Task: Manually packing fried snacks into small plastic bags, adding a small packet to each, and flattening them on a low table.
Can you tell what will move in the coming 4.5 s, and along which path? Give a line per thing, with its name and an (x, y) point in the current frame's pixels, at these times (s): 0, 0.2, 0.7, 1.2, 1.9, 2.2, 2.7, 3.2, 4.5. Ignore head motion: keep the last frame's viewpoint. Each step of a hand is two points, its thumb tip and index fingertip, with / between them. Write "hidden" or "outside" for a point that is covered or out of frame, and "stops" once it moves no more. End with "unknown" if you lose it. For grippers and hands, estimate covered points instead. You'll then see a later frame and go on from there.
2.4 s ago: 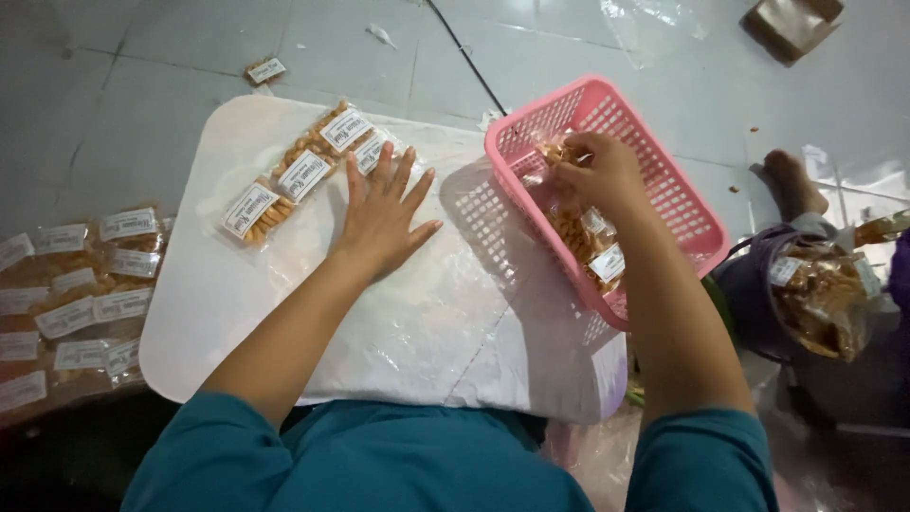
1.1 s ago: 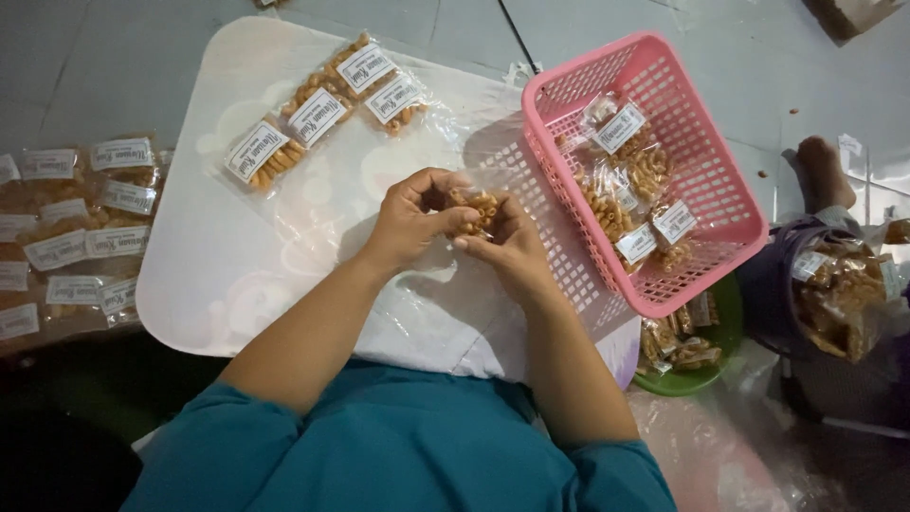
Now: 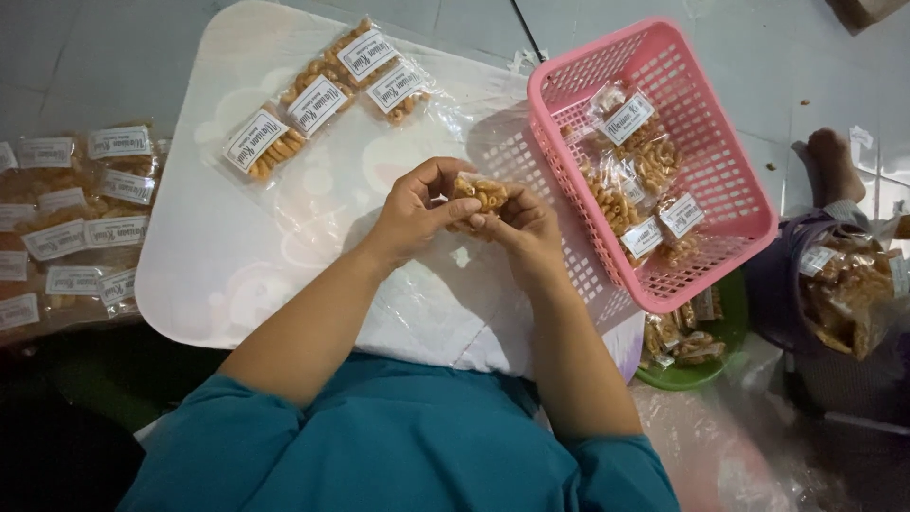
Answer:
small labeled snack packet: (481, 198) (477, 200) (475, 207) (480, 210) (478, 223) (475, 229) (454, 225) (494, 207) (536, 288)
left hand: (481, 204)/(473, 175) (481, 206)/(470, 180) (473, 191)/(474, 185) (487, 226)/(474, 190) (488, 218)/(488, 211) (478, 205)/(484, 209) (446, 186)/(457, 196) (469, 199)/(474, 192) (470, 265)/(481, 233)
right hand: (472, 220)/(487, 195) (469, 221)/(482, 194) (480, 210)/(488, 191) (507, 194)/(495, 183) (494, 202)/(501, 167) (493, 203)/(492, 185) (468, 224)/(453, 205) (516, 203)/(519, 166) (550, 292)/(565, 278)

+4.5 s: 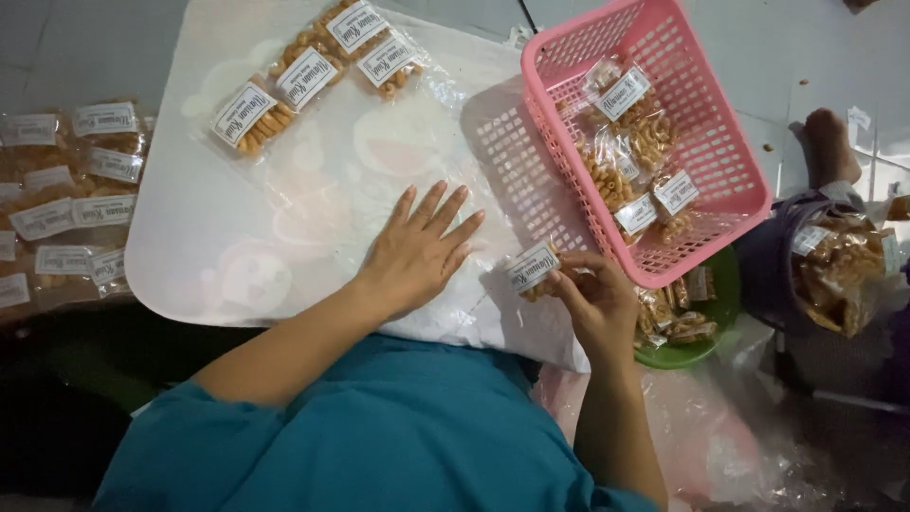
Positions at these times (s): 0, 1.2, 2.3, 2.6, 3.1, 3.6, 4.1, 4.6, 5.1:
small labeled snack packet: (535, 272) (381, 177) hidden hidden hidden (340, 107) stops
small labeled snack packet: (607, 172) (607, 172) (607, 172) (607, 172) (616, 153) (627, 128) (494, 172) (490, 175) (480, 182)
left hand: (468, 248)/(479, 216) (478, 239)/(483, 205) (394, 125)/(383, 69) (394, 133)/(386, 80) (406, 150)/(395, 94) (436, 160)/(422, 94) (487, 212)/(470, 186) (487, 214)/(475, 178) (483, 205)/(473, 165)
right hand: (549, 275)/(564, 261) (431, 232)/(407, 203) (354, 192)/(348, 126) (373, 202)/(368, 139) (599, 188)/(597, 165) (640, 130)/(655, 106) (491, 191)/(514, 150) (485, 197)/(509, 158) (471, 210)/(489, 179)

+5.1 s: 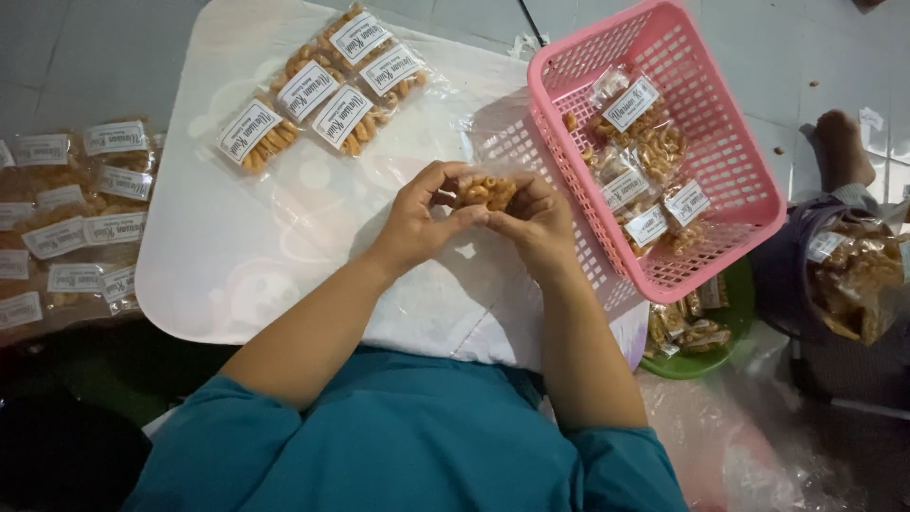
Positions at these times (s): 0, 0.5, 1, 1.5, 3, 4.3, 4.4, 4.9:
small labeled snack packet: (486, 191) (481, 192) (476, 199) (465, 214) (461, 229) (509, 263) (521, 268) (505, 270)
left hand: (489, 213)/(479, 173) (473, 190)/(476, 176) (469, 186)/(474, 171) (461, 182)/(467, 184) (465, 206)/(471, 195) (481, 266)/(470, 239) (472, 281)/(461, 227) (452, 263)/(462, 224)
right hand: (477, 218)/(495, 186) (462, 225)/(480, 190) (464, 226)/(481, 190) (467, 235)/(478, 178) (456, 288)/(456, 219) (521, 281)/(510, 277) (533, 285)/(523, 281) (518, 286)/(504, 279)

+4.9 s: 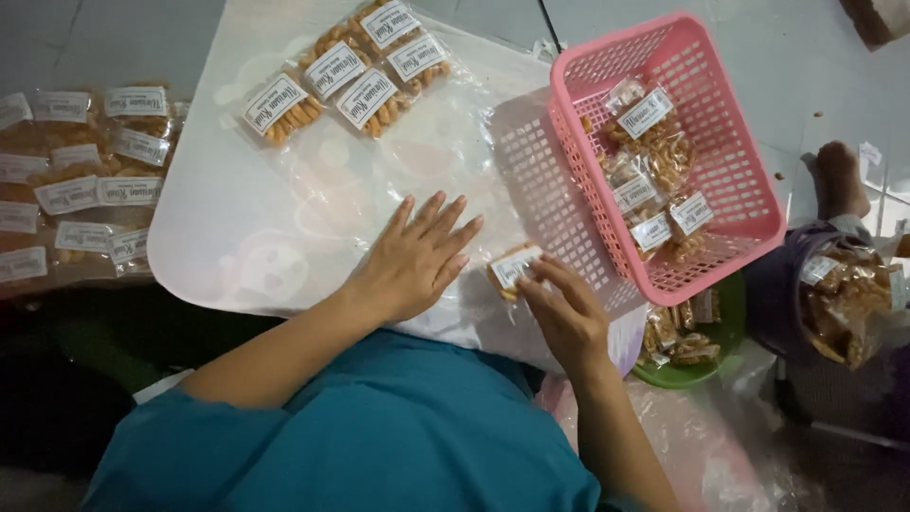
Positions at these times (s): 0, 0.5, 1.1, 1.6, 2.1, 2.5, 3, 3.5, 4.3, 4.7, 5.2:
small labeled snack packet: (515, 272) (438, 235) (354, 196) (333, 178) (329, 187) (326, 185) (346, 178) (348, 183) (338, 178) (324, 170) (308, 163)
left hand: (464, 259)/(476, 222) (460, 252)/(483, 209) (471, 265)/(498, 224) (472, 263)/(501, 223) (469, 267)/(499, 229) (442, 240)/(455, 191) (373, 177)/(367, 129) (365, 170)/(359, 117) (353, 160)/(350, 109) (361, 276)/(380, 253) (382, 258)/(389, 249)
right hand: (527, 288)/(515, 280) (475, 251)/(463, 249) (429, 263)/(388, 212) (398, 238)/(365, 197) (409, 216)/(381, 186) (412, 212)/(387, 188) (380, 197)/(364, 142) (398, 218)/(384, 183) (400, 244)/(360, 211) (373, 237)/(347, 195) (358, 217)/(329, 186)

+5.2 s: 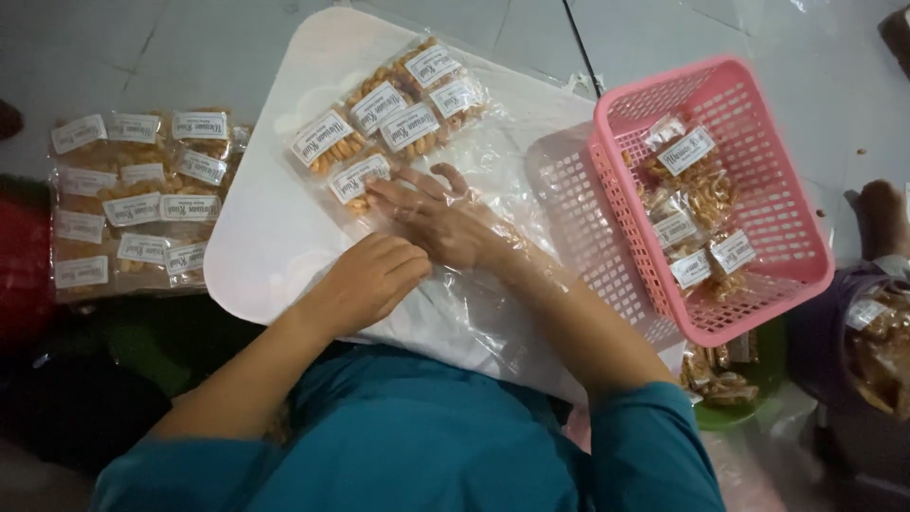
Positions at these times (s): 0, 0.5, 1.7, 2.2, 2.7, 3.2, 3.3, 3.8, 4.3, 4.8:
small labeled snack packet: (690, 272) (690, 272) (690, 272) (701, 267) (575, 240) (551, 233) (550, 238) (516, 220) (522, 225) (520, 266)
left hand: (423, 276)/(430, 267) (445, 198)/(449, 145) (461, 199)/(455, 142) (466, 203)/(453, 148) (538, 226)/(559, 220) (541, 234)/(545, 206) (542, 236)/(549, 207) (531, 235)/(540, 201) (515, 208)/(517, 222) (529, 242)/(540, 240)
right hand: (400, 235)/(375, 204) (410, 259)/(392, 220) (697, 298)/(729, 231) (700, 267)/(708, 231) (567, 267)/(561, 259) (538, 251)/(557, 226) (536, 252)/(556, 231) (521, 259)/(541, 223) (513, 257)/(531, 233) (545, 241)/(532, 219)

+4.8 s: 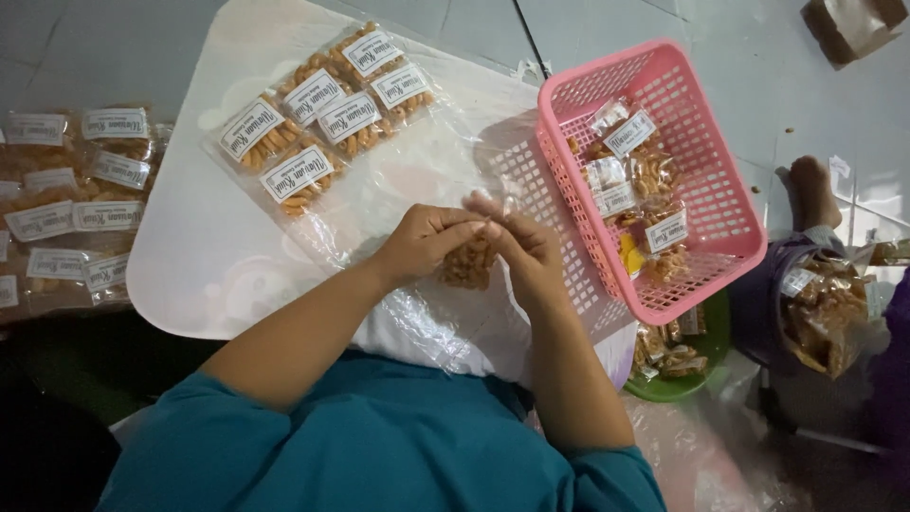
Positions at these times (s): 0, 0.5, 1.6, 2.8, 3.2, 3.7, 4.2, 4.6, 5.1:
small labeled snack packet: (469, 253) (471, 258) (511, 243) (528, 277) (514, 252) (476, 187) (435, 141) (428, 123) (438, 119)
left hand: (476, 228)/(487, 227) (482, 238)/(493, 232) (482, 215)/(494, 234) (483, 258)/(496, 227) (486, 235)/(501, 220) (493, 238)/(507, 220) (501, 242)/(504, 227) (506, 229)/(495, 222) (451, 176)/(449, 121)
right hand: (491, 226)/(478, 206) (502, 221)/(491, 200) (528, 255)/(538, 217) (527, 294)/(525, 289) (514, 267)/(512, 265) (483, 255)/(480, 234) (433, 209)/(428, 161) (426, 182)/(420, 145) (489, 248)/(476, 217)

